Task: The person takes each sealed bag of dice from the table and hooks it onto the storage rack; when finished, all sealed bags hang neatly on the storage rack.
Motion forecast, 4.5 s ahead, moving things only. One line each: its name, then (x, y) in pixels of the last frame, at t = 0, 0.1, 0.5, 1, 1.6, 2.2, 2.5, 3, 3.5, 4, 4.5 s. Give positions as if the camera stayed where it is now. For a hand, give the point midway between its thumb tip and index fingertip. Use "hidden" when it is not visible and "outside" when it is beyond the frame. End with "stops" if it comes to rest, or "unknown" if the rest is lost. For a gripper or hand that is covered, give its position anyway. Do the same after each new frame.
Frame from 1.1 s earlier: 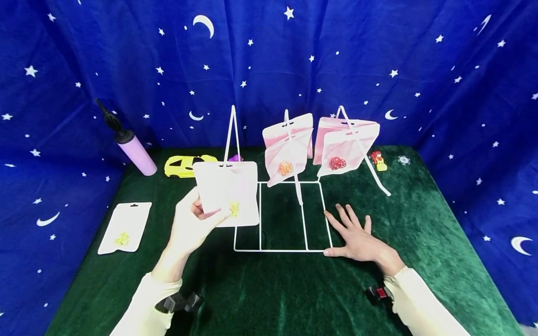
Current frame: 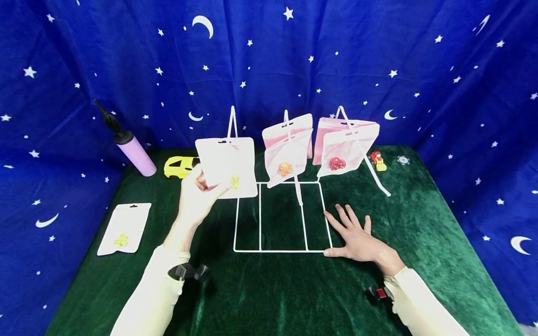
pink sealed bag of yellow dice: (227, 168) (226, 164) (229, 157) (232, 152) stops
left hand: (233, 175) (233, 173) (236, 165) (239, 161) (237, 165) (203, 185) (181, 195) (157, 211) (138, 220) (134, 222) (131, 227)

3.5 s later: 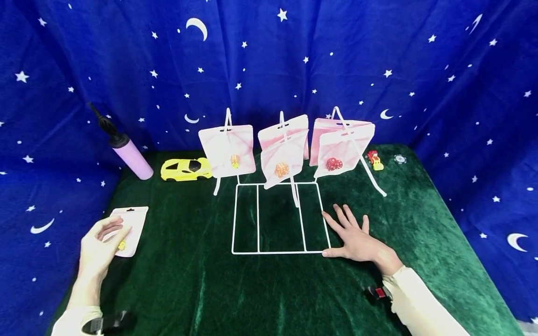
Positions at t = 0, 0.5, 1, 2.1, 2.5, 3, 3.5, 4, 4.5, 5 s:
pink sealed bag of yellow dice: (125, 231) (125, 229) (125, 226) (125, 228) (127, 226) (134, 224) (142, 219) (151, 213) hidden (196, 221)
left hand: (135, 224) (131, 225) (128, 231) (117, 234) (122, 233) (131, 232) (139, 230) (153, 226) (171, 225) (195, 223)

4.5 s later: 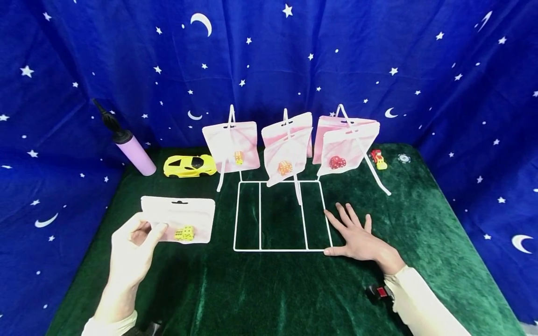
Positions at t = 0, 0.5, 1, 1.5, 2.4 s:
pink sealed bag of yellow dice: (178, 219) (206, 216) (221, 211) (225, 204) (231, 171)
left hand: (174, 222) (198, 220) (215, 214) (219, 209) (227, 178)

